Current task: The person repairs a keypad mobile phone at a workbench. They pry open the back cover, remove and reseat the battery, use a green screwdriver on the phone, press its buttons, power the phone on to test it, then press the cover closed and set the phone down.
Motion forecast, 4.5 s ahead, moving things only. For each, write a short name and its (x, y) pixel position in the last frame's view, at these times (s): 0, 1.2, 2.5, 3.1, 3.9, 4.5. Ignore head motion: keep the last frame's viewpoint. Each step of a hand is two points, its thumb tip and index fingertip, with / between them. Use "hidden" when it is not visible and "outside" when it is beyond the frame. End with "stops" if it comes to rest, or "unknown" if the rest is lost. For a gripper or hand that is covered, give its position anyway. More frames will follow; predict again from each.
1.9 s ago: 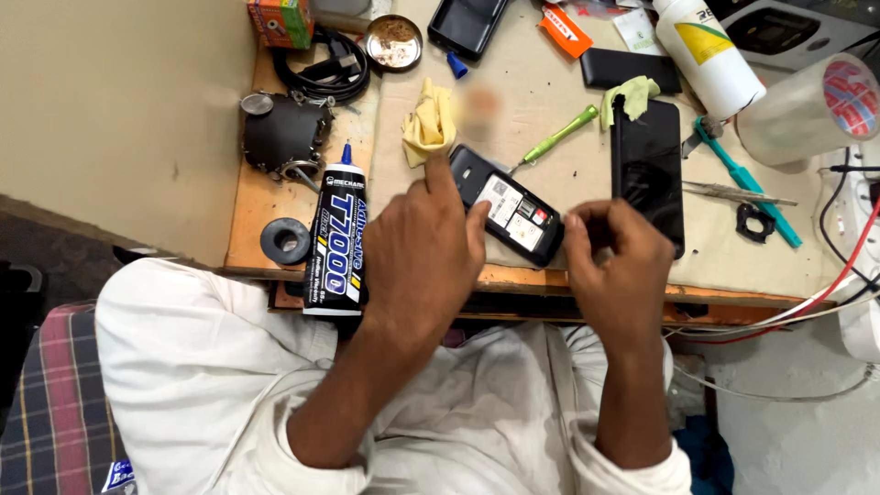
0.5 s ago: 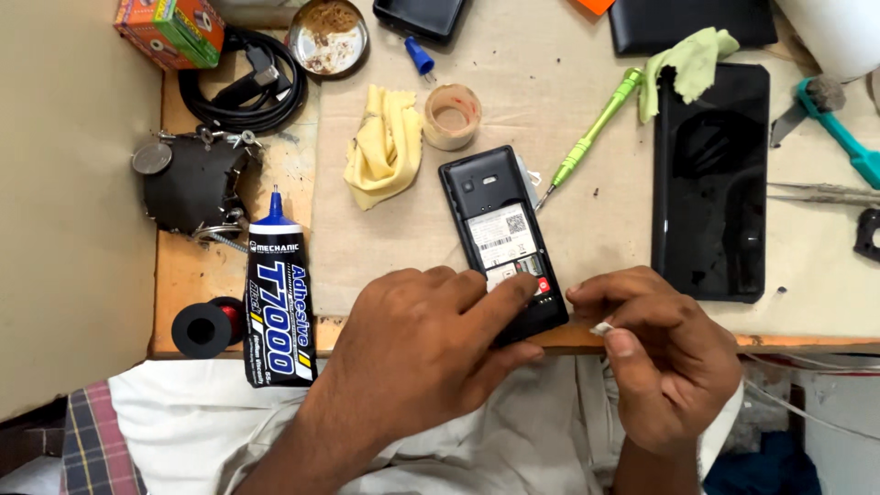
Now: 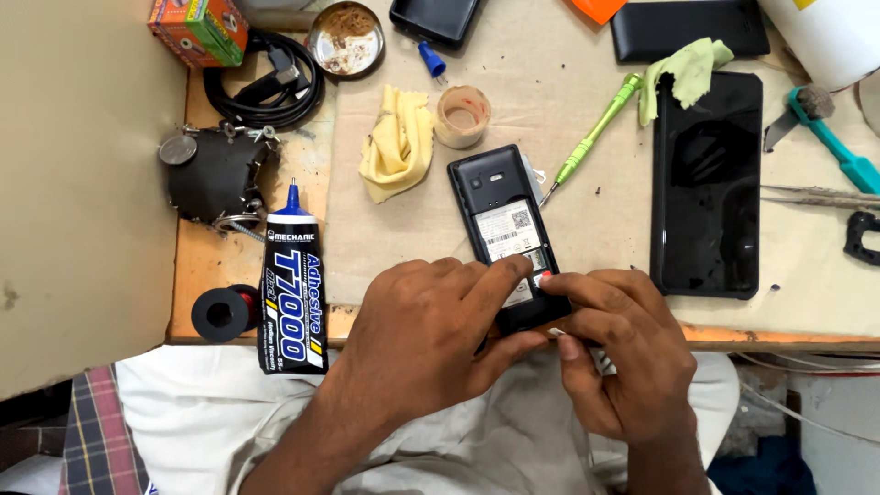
black keypad phone: (509, 237) (503, 237) (503, 237) (504, 238) (499, 240) (492, 245)
small white SIM card: (557, 333) (557, 322) (553, 324) (558, 325) (543, 278) (538, 277)
left hand: (539, 345)/(517, 268) (537, 349)/(506, 278) (537, 349)/(506, 282) (536, 350)/(506, 281) (528, 343)/(516, 295) (527, 346)/(513, 289)
right hand: (564, 326)/(572, 322) (564, 317)/(574, 317) (559, 320)/(569, 320) (565, 319)/(574, 319) (567, 281)/(559, 270) (550, 278)/(554, 277)

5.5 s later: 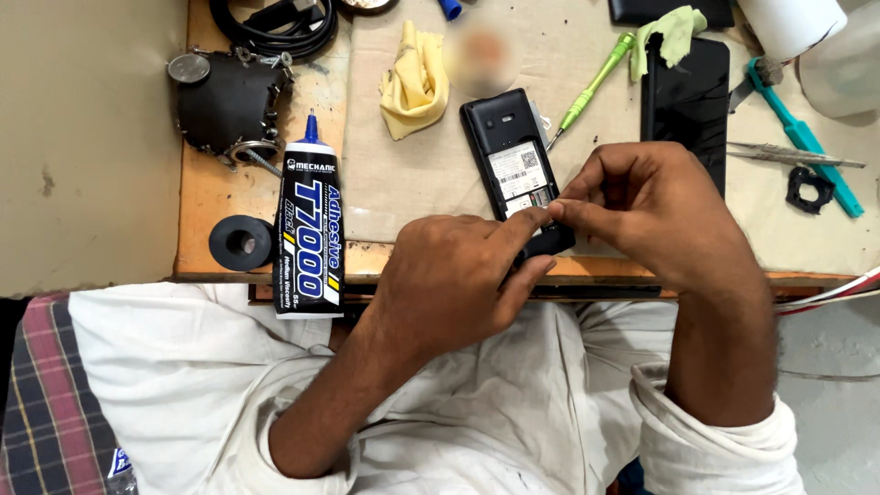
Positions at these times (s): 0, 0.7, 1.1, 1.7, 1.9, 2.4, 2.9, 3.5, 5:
black keypad phone: (516, 175) (518, 177) (520, 176) (519, 186) (519, 185) (525, 184) (526, 181) (531, 185) (543, 126)
black phone battery: hidden hidden (514, 305) (621, 193) (632, 186) (624, 264) (573, 188) (545, 198) hidden
left hand: (548, 266)/(539, 214) (546, 266)/(538, 212) (532, 254)/(525, 209) (546, 270)/(514, 169) (539, 273)/(509, 165) (552, 295)/(553, 249) (543, 266)/(509, 185) (534, 282)/(515, 192) (519, 163)/(540, 123)
right hand: (558, 210)/(571, 212) (619, 206)/(619, 190) (508, 357)/(525, 269) (645, 209)/(636, 138) (656, 193)/(651, 136) (646, 275)/(663, 274) (597, 180)/(592, 124) (560, 200)/(548, 150) (545, 135)/(555, 99)

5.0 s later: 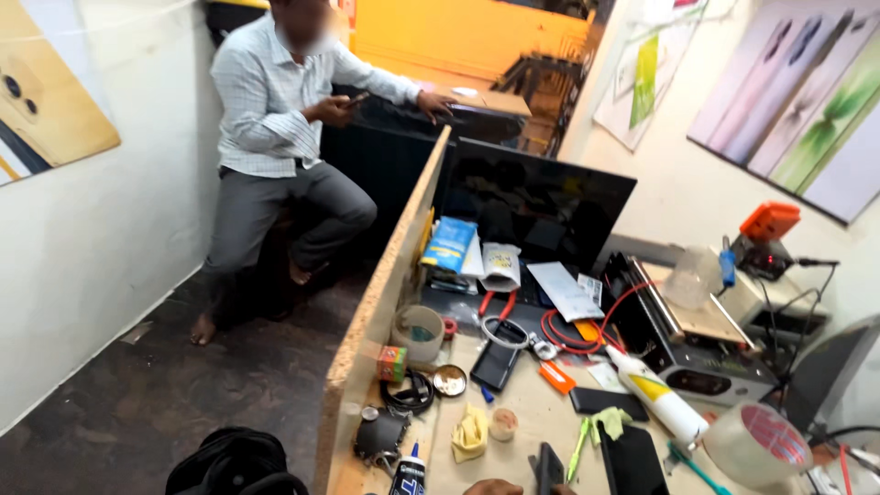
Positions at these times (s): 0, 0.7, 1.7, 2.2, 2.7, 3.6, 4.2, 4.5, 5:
black keypad phone: (547, 470) (546, 455) (576, 457) (584, 469) (592, 475) outside outside outside outside
black phone back cover: (609, 403) (609, 403) (609, 403) (609, 403) (609, 403) (614, 397) (621, 463) (639, 484) (633, 494)
left hand: (533, 494)/(543, 467) (547, 446)/(556, 457) outside unknown
right hand: (551, 479)/(554, 454) (567, 486)/(561, 449) (588, 493)/(588, 455) outside/(586, 465) outside/(588, 472) outside outside/(672, 489) outside/(661, 492) outside

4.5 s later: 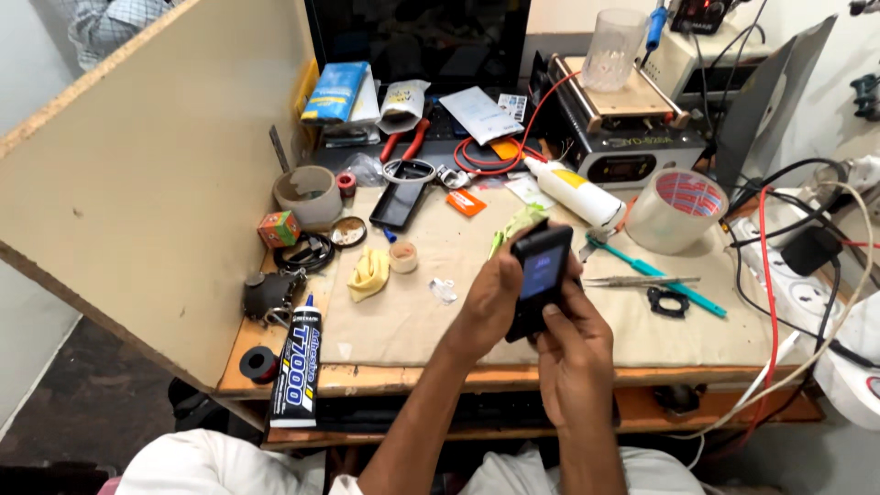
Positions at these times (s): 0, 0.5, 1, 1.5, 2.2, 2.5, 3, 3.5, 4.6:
black keypad phone: (540, 282) (521, 285) (476, 304) (490, 339) (461, 319) (458, 318) (446, 292) (429, 309) (449, 313)
black phone back cover: (520, 268) (515, 279) (480, 304) (492, 339) (466, 316) (458, 324) (449, 295) (432, 304) hidden
left hand: (501, 262)/(560, 231) (501, 281)/(545, 260) (480, 222)/(470, 219) (508, 251)/(503, 274) (439, 201)/(433, 261) (474, 292)/(472, 281) (427, 231)/(445, 236) (384, 237)/(408, 255) (406, 231)/(443, 258)
right hand: (551, 307)/(548, 271) (538, 308)/(548, 278) (472, 346)/(480, 293) (472, 356)/(471, 342) (455, 337)/(461, 318) (479, 345)/(469, 329) (458, 349)/(479, 293) (441, 344)/(454, 308) (478, 310)/(467, 313)

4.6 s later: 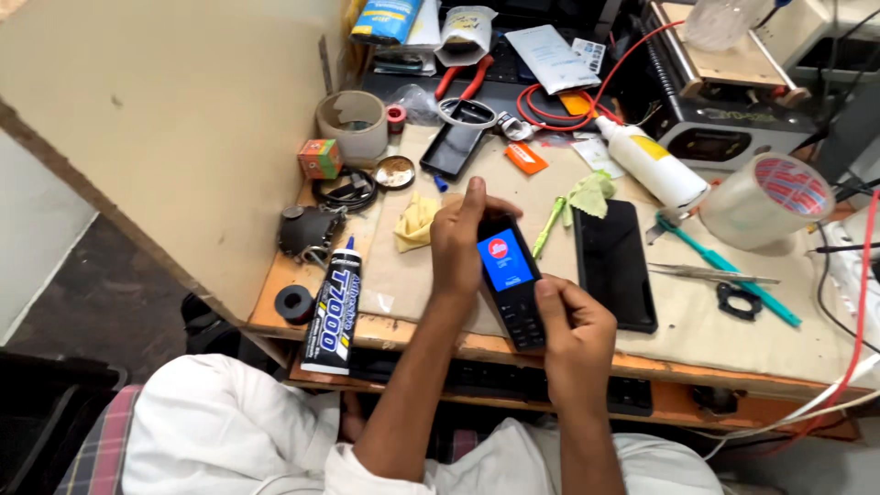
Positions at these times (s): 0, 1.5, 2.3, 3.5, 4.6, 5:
black keypad phone: (512, 282) (529, 293) (548, 333) (587, 375) (611, 415) (611, 405)
black phone back cover: hidden (526, 299) (544, 342) (583, 381) (598, 423) (596, 419)
left hand: (480, 182)/(515, 220) (536, 291)/(537, 272) (543, 320)/(557, 297) (604, 398)/(609, 343) (621, 402)/(627, 367) (618, 394)/(626, 362)
right hand: (543, 283)/(528, 283) (541, 319)/(563, 289) (567, 350)/(603, 321) (603, 410)/(638, 385) (636, 472)/(681, 406) (638, 433)/(686, 395)

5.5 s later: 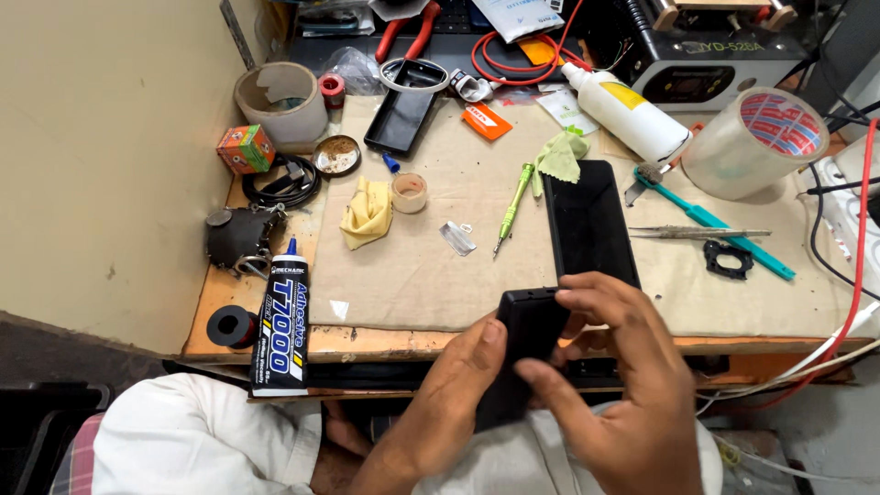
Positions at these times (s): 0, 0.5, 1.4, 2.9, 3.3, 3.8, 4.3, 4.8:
black keypad phone: (520, 355) (525, 352) (544, 387) (552, 404) (540, 410) (540, 425) (533, 330) (533, 323)
black phone back cover: (523, 360) (530, 357) (547, 394) (549, 416) (537, 420) (538, 434) (533, 339) (532, 332)
left hand: (495, 325)/(553, 335) (513, 366)/(550, 318) (527, 399)/(556, 400) (499, 408)/(548, 379) (515, 424)/(539, 396) (517, 443)/(542, 392) (516, 344)/(509, 307) (516, 345)/(516, 303)
right hand: (528, 367)/(570, 301) (506, 383)/(563, 333) (525, 419)/(584, 382) (546, 432)/(553, 367) (542, 421)/(547, 374) (537, 443)/(546, 389) (513, 347)/(551, 302) (520, 336)/(547, 292)

